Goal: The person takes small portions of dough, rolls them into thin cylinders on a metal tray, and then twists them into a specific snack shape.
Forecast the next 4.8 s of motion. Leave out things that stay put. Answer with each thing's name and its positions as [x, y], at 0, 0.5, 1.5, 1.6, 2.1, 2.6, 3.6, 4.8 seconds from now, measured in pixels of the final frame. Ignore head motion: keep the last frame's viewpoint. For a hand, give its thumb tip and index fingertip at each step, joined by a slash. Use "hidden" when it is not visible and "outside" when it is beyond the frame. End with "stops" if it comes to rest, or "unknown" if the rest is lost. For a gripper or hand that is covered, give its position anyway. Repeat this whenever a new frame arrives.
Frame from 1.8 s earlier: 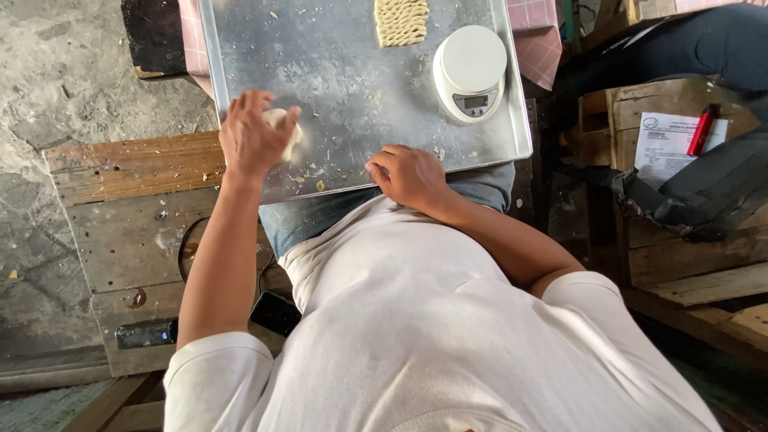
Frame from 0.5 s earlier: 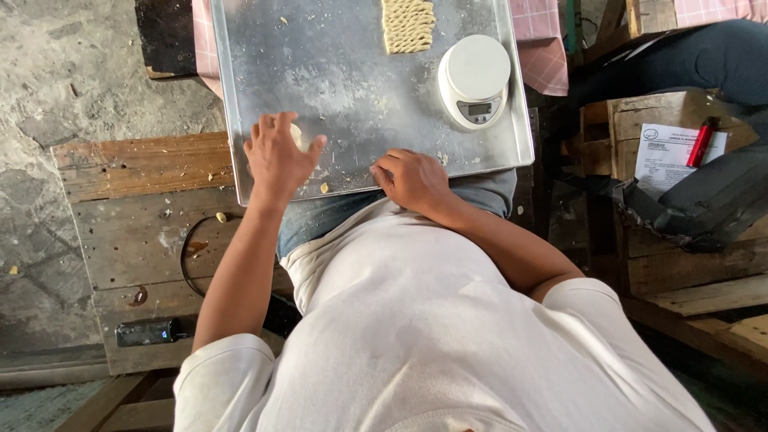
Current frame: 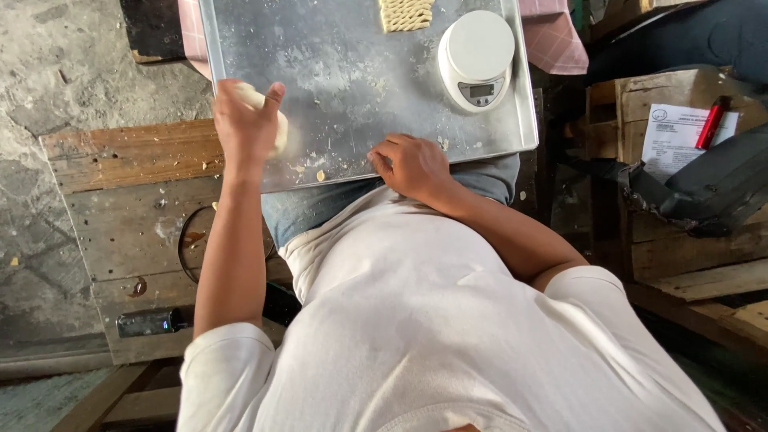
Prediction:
large dough lump: [264, 118] [272, 106] [284, 124] [284, 125] [278, 113] [272, 114] stops
small dough portion: hidden hidden hidden hidden [303, 102] [374, 126] [379, 120] [423, 88]
left hand: [279, 91]/[246, 92] [280, 95]/[251, 75] [265, 89]/[265, 87] [266, 86]/[266, 89] [278, 86]/[265, 82] [266, 70]/[231, 47] [375, 127]/[376, 112] [362, 111]/[362, 107]
right hand: [373, 155]/[377, 164] [371, 157]/[376, 160] [280, 88]/[269, 76] [284, 88]/[281, 90] [312, 104]/[309, 107] [382, 132]/[385, 121] [381, 129]/[378, 108] [431, 85]/[426, 81]

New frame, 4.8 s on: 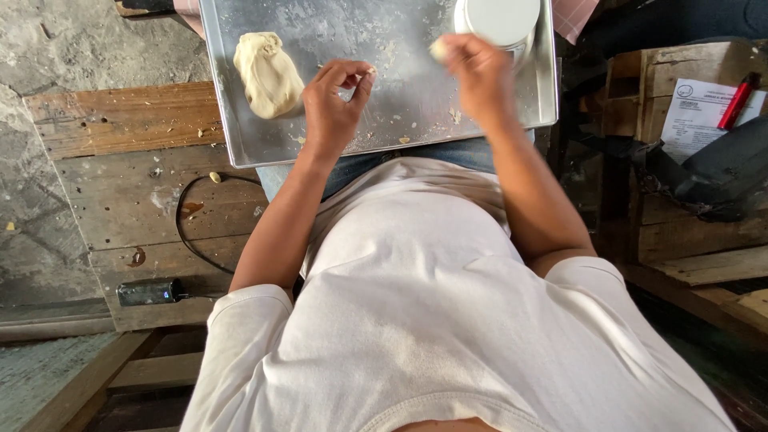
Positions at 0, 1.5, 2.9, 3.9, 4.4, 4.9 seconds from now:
large dough lump: [268, 76] [268, 76] [286, 73] [286, 77] [287, 78] [281, 71]
small dough portion: [439, 50] [504, 10] [504, 10] hidden hidden hidden
left hand: [370, 75]/[371, 71] [369, 81]/[378, 75] [278, 50]/[270, 45] [276, 25]/[266, 55] [284, 24]/[271, 54] [287, 42]/[276, 44]
right hand: [448, 47]/[442, 42] [393, 121]/[399, 121] [393, 122]/[397, 118] [505, 12]/outside [352, 78]/[348, 36] unknown

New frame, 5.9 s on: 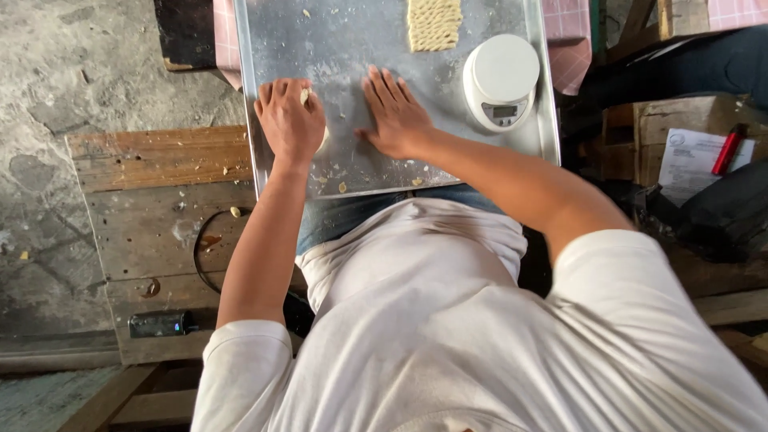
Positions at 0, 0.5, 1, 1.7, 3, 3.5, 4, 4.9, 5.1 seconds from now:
large dough lump: [314, 120] [313, 115] [316, 115] [317, 117] [295, 120] stops
left hand: [309, 95]/[310, 84] [309, 94]/[309, 86] [312, 98]/[311, 87] [314, 91]/[311, 90] [388, 125]/[382, 91] [388, 128]/[378, 95] [385, 140]/[377, 108] [384, 134]/[382, 102] [386, 122]/[380, 91]
right hand: [355, 127]/[365, 77] [329, 86]/[344, 33] [345, 130]/[359, 75] [349, 122]/[355, 76] [393, 129]/[385, 86] [386, 130]/[391, 88] [399, 139]/[400, 98] [398, 142]/[400, 100] [407, 127]/[398, 87]

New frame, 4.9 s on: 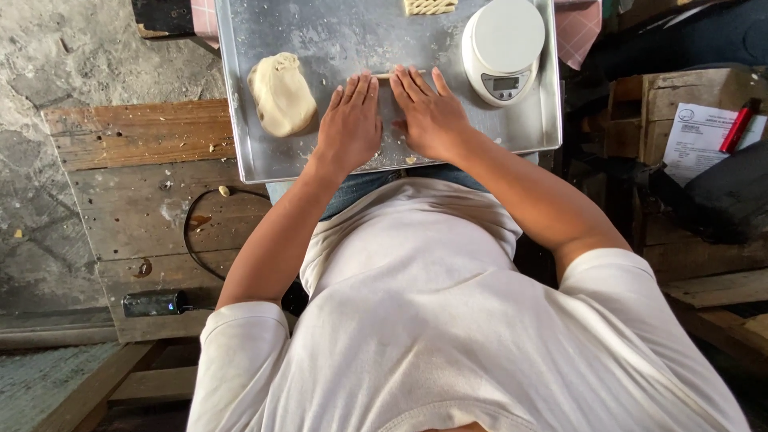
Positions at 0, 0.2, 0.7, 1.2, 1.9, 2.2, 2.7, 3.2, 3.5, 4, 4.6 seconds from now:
small dough portion: [383, 76] [383, 70] [386, 75] [389, 80] [395, 86] [392, 87] [383, 87] [387, 86] [389, 87] [390, 87] [392, 93]
right hand: [391, 122]/[393, 76] [400, 106]/[391, 62] [398, 113]/[389, 73] [396, 113]/[397, 76] [403, 116]/[410, 75] [399, 118]/[407, 77] [386, 114]/[389, 77] [389, 118]/[394, 82] [393, 116]/[396, 80] [395, 114]/[400, 81] [403, 123]/[407, 89]

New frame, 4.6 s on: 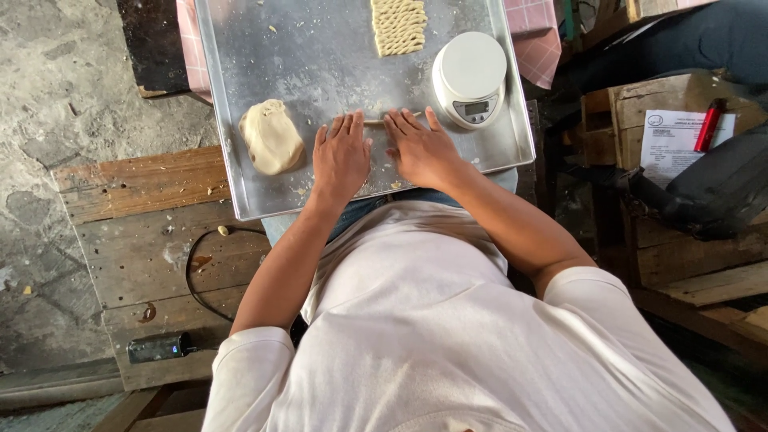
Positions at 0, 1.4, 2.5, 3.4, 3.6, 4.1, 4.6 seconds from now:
small dough portion: [373, 122] [377, 122] [378, 137] [382, 145] [384, 151] [382, 153] [383, 157]
left hand: [369, 140]/[359, 113] [339, 136]/[337, 137] [378, 151]/[379, 126] [369, 138]/[369, 138] [366, 159]/[368, 154] [369, 156]/[366, 146] [368, 164]/[366, 160]
right hand: [386, 148]/[387, 118] [415, 128]/[411, 114] [384, 138]/[385, 146] [395, 154]/[394, 145] [398, 148]/[396, 148] [394, 141]/[407, 158] [395, 145]/[405, 151]

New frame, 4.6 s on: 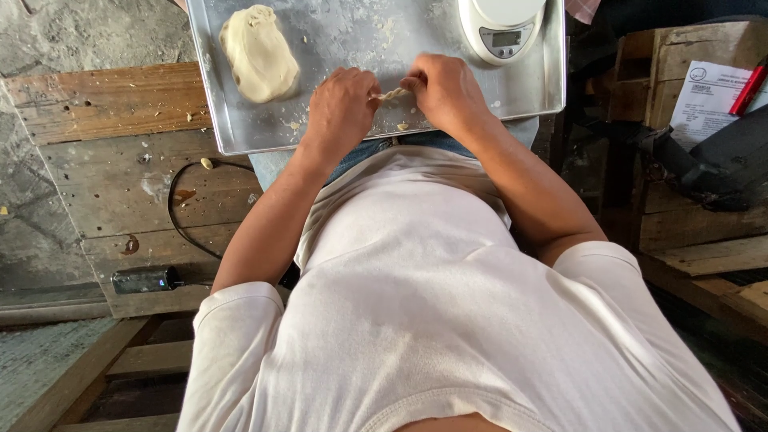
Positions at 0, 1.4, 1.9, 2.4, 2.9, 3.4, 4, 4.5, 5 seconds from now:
small dough portion: [391, 94] hidden hidden hidden hidden hidden hidden outside outside
small dough portion: hidden hidden hidden hidden hidden hidden [292, 34] [389, 90] [390, 69]

